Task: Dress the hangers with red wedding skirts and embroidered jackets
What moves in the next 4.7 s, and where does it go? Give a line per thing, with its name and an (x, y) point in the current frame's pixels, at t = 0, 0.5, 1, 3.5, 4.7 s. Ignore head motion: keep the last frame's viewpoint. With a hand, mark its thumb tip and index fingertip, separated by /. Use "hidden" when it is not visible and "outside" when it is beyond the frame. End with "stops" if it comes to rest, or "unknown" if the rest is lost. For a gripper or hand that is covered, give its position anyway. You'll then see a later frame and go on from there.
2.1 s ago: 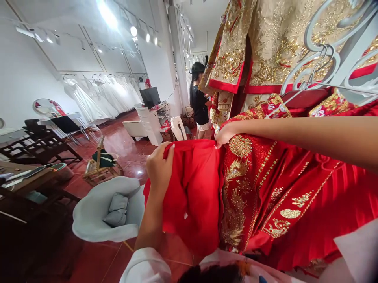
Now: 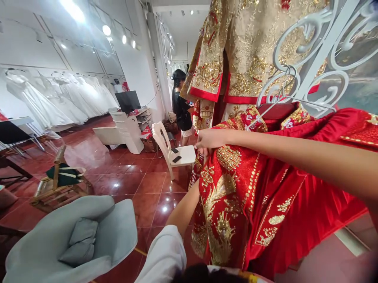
red jacket with gold embroidery: (224, 185) (217, 188) (212, 186) (233, 178) (242, 166)
plain red inner garment: (278, 112) (278, 112) (204, 143) hidden (276, 123)
right hand: (197, 150)/(203, 157) (215, 137)/(208, 141) (214, 140)/(200, 139) (247, 126)/(235, 133) (253, 118)/(250, 125)

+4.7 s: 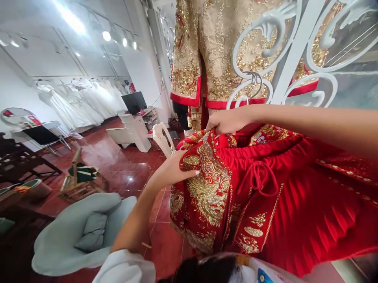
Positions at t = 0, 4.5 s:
red jacket with gold embroidery: (204, 185) (195, 190)
plain red inner garment: (242, 138) outside
left hand: (197, 171)/(195, 156) (200, 154)/(190, 154)
right hand: (218, 133)/(216, 140) (347, 129)/(366, 136)

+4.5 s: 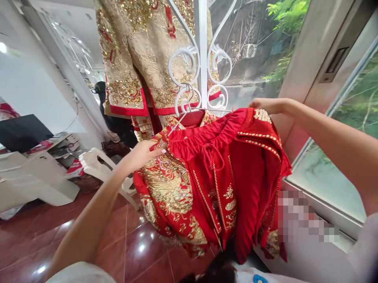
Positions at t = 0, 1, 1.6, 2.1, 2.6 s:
red jacket with gold embroidery: (171, 185) (151, 190) (145, 177) stops
plain red inner garment: (260, 122) (222, 123) (231, 130) (255, 140) (254, 144)
red pleated wedding skirt: (227, 177) (227, 177) (204, 197) (206, 194) (205, 197)
left hand: (166, 149)/(155, 155) (154, 153)/(155, 151) (232, 149)/(230, 133) (227, 146)/(231, 131) (233, 137)/(221, 126)
right hand: (237, 110)/(243, 112) (229, 135)/(231, 126) (231, 135)/(231, 129) (252, 117)/(238, 107) (252, 136)/(248, 132)

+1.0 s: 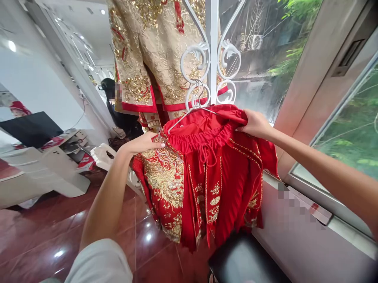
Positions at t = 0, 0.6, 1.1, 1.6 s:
red jacket with gold embroidery: (165, 181) (159, 169) stops
plain red inner garment: (230, 118) (240, 124) (265, 134) (262, 138)
left hand: (168, 147)/(168, 145) (241, 143)/(239, 127) (235, 140)/(240, 126) (242, 131)/(230, 121)
right hand: (237, 130)/(239, 121) (240, 130)/(239, 124) (263, 112)/(248, 102) (261, 131)/(257, 126)

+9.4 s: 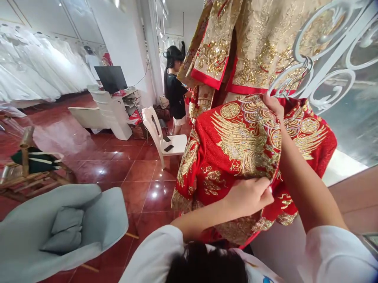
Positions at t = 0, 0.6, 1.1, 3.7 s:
red jacket with gold embroidery: (254, 153) (252, 151) (251, 152) (256, 162)
left hand: (265, 189)/(259, 194) (189, 125)/(183, 134) (190, 146)/(186, 145) (227, 97)/(213, 111)

